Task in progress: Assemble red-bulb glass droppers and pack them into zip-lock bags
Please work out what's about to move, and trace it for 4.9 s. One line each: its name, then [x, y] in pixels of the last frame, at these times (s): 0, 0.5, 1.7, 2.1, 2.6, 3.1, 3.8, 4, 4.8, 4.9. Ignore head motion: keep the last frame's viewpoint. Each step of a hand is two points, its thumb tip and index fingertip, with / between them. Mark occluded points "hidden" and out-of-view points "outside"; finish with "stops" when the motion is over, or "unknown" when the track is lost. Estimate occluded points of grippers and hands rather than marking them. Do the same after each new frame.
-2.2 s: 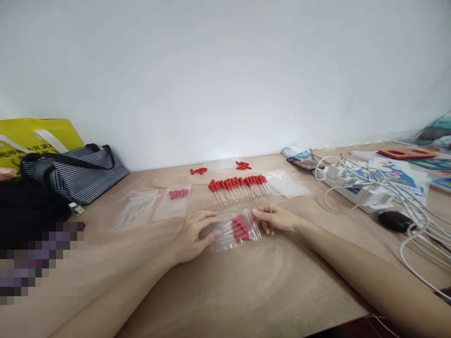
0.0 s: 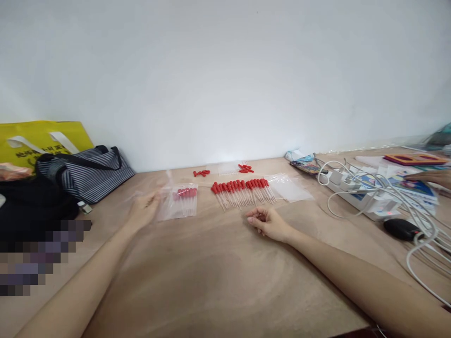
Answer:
clear zip-lock bag: [154, 192] [224, 242] [232, 243] [233, 242] [233, 242] stops
red-bulb glass dropper: hidden [267, 189] [267, 204] [255, 211] [245, 229] [237, 235] [229, 238] stops
left hand: [163, 194]/[167, 193] [210, 242]/[220, 233] [214, 259]/[225, 243] [216, 261]/[227, 240] [216, 262]/[227, 238] [217, 260]/[227, 233] [215, 248]/[223, 232] [213, 245]/[220, 239] [214, 251]/[217, 241] [214, 251]/[218, 241]
right hand: [247, 220]/[247, 219] [260, 191]/[262, 193] [259, 209]/[274, 188] [256, 207]/[259, 203] [251, 235]/[250, 234] [245, 236]/[245, 236] [237, 240]/[240, 237] [239, 237]/[243, 237] [242, 234]/[244, 235] [245, 228]/[247, 230]

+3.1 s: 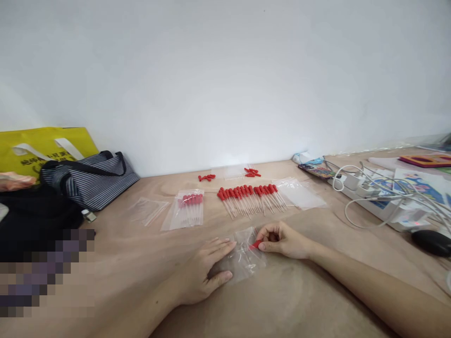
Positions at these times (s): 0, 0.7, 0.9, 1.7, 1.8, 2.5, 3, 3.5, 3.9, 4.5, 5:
red-bulb glass dropper: [250, 248] [242, 253] [240, 251] [242, 250] stops
red-bulb glass dropper: hidden hidden hidden hidden hidden [264, 196] [275, 210] [264, 225] [252, 232] [245, 243] [243, 241]
left hand: [229, 275]/[238, 244] [226, 261]/[233, 242] [223, 257]/[229, 250] [224, 264]/[226, 252] [224, 264]/[227, 252] [225, 265]/[234, 251] [221, 266]/[235, 248] [223, 268]/[231, 233] [224, 268]/[231, 235] [225, 268]/[234, 238] [226, 266]/[234, 245]
right hand: [258, 249]/[257, 248] [249, 252]/[252, 248] [251, 249]/[255, 248] [254, 245]/[255, 245] [257, 239]/[259, 240] [263, 197]/[261, 191] [270, 207]/[275, 191] [270, 217]/[271, 218] [257, 235]/[257, 231] [255, 240]/[249, 245] [256, 243]/[256, 241]

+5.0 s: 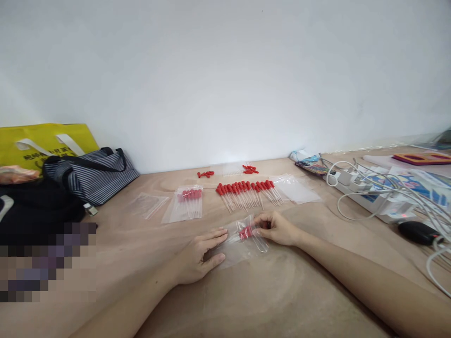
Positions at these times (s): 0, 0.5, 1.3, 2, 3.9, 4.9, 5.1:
red-bulb glass dropper: hidden [264, 191] [273, 207] [251, 230] [238, 231] stops
right hand: [252, 234]/[252, 233] [265, 190]/[264, 188] [271, 206]/[278, 195] [254, 231]/[257, 225] unknown

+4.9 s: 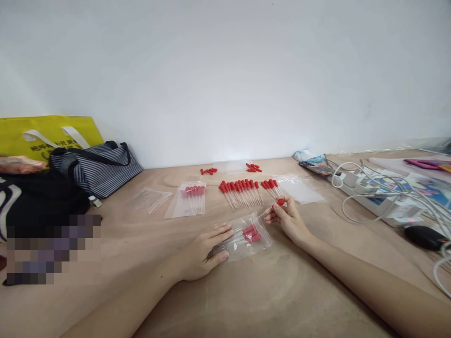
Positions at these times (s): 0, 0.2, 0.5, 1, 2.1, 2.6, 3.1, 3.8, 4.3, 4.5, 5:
red-bulb glass dropper: [273, 207] [267, 211] [251, 223] [244, 227] [239, 223] [239, 223] [239, 223] [239, 223] hidden hidden hidden
red-bulb glass dropper: hidden hidden hidden hidden [260, 191] [275, 186] [271, 206] [254, 221] [246, 230] [244, 230] hidden
right hand: [273, 204]/[277, 202] [267, 208]/[271, 206] [254, 221]/[253, 219] [251, 221]/[250, 225] [260, 192]/[259, 187] [268, 192]/[275, 171] [269, 203]/[274, 196] [261, 216]/[265, 213] [254, 226]/[260, 230] [254, 227]/[256, 230] [254, 216]/[259, 228]

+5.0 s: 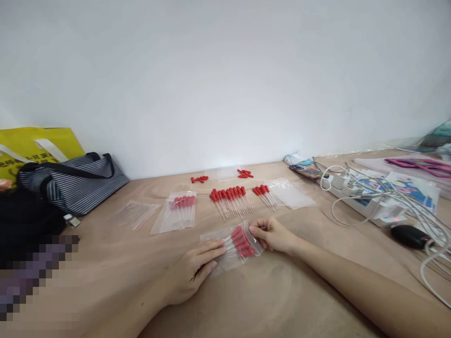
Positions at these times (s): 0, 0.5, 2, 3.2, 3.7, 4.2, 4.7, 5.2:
clear zip-lock bag: [232, 247] [229, 249] [196, 212] stops
clear zip-lock bag: [138, 214] [138, 214] [138, 214] [142, 212] [159, 234] [180, 261] [213, 261] [222, 260]
left hand: [214, 263]/[230, 251] [234, 239]/[231, 220] [157, 205]/[156, 208] [159, 207]/[157, 203] unknown
right hand: [246, 227]/[252, 238] [245, 240]/[250, 240] [248, 236]/[247, 232] [248, 236]/[247, 232] [249, 236]/[247, 231] [249, 236]/[247, 231] [243, 260]/[236, 250] [250, 254]/[241, 252]

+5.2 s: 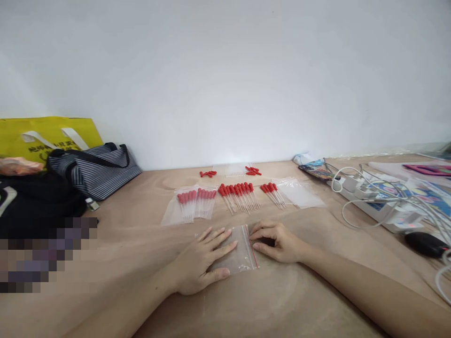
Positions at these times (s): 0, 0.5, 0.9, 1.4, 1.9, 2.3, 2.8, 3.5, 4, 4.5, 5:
red-bulb glass dropper: [267, 193] [267, 193] [267, 193] [263, 191] [257, 189] [271, 213] [250, 232] [234, 240] stops
red-bulb glass dropper: hidden hidden hidden hidden hidden [267, 194] [267, 194] [267, 194] [263, 192] [258, 188] [270, 214]
left hand: [227, 274]/[239, 244] [227, 273]/[236, 234] [219, 260]/[233, 240] [220, 262]/[232, 241] [219, 263]/[231, 242] [219, 260]/[230, 235] [218, 265]/[227, 233] [221, 265]/[229, 234] [215, 262]/[227, 245] [216, 263]/[226, 244] [216, 261]/[225, 235]
right hand: [257, 246]/[247, 244] [265, 299]/[239, 270] [271, 278]/[256, 265] [256, 193]/[257, 190] [256, 189]/[257, 173] [268, 208]/[274, 194] [258, 229]/[257, 228] [245, 236]/[244, 239] [258, 192]/[258, 191] [256, 189]/[257, 183] [268, 211]/[276, 202]

